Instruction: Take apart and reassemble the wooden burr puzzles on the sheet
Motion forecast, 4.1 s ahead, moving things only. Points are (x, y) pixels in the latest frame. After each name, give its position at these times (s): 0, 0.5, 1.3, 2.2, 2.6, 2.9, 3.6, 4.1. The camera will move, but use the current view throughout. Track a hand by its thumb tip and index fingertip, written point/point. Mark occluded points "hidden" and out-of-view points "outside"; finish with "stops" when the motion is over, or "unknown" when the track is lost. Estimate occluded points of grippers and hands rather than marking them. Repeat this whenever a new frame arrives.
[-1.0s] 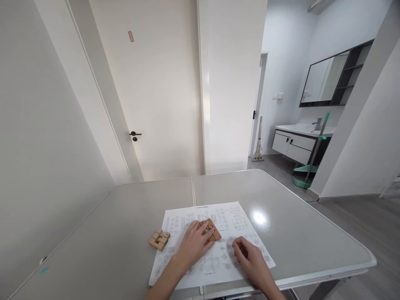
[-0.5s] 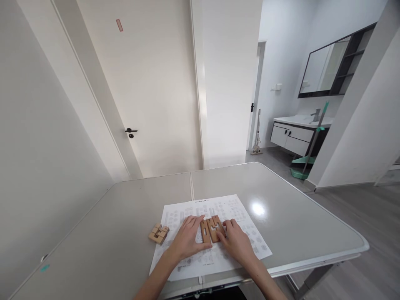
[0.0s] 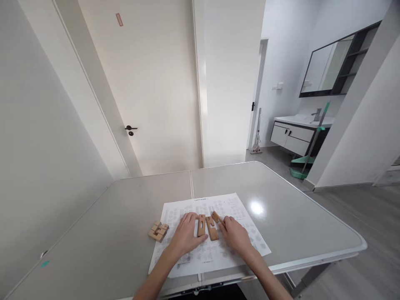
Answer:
wooden slat with closed slot: (201, 225) (202, 215) (197, 211) stops
notched wooden slat: (212, 228) (212, 228) (212, 228) (200, 226) (196, 221) (195, 221) (190, 223) (193, 223)
notched wooden slat: (217, 220) (221, 213) (222, 217) stops
left hand: (205, 236)/(202, 221) (200, 222)/(202, 220) (197, 213)/(199, 218) (191, 216)/(195, 214) (192, 218)/(196, 212) (192, 218)/(196, 211) (188, 220)/(192, 209) (192, 220)/(195, 209)
right hand: (223, 225)/(224, 228) (225, 216)/(227, 226) (229, 219)/(228, 226) (211, 232)/(209, 230) (202, 224)/(203, 226) (201, 225)/(202, 229) (195, 226)/(195, 229) (197, 225)/(197, 228)

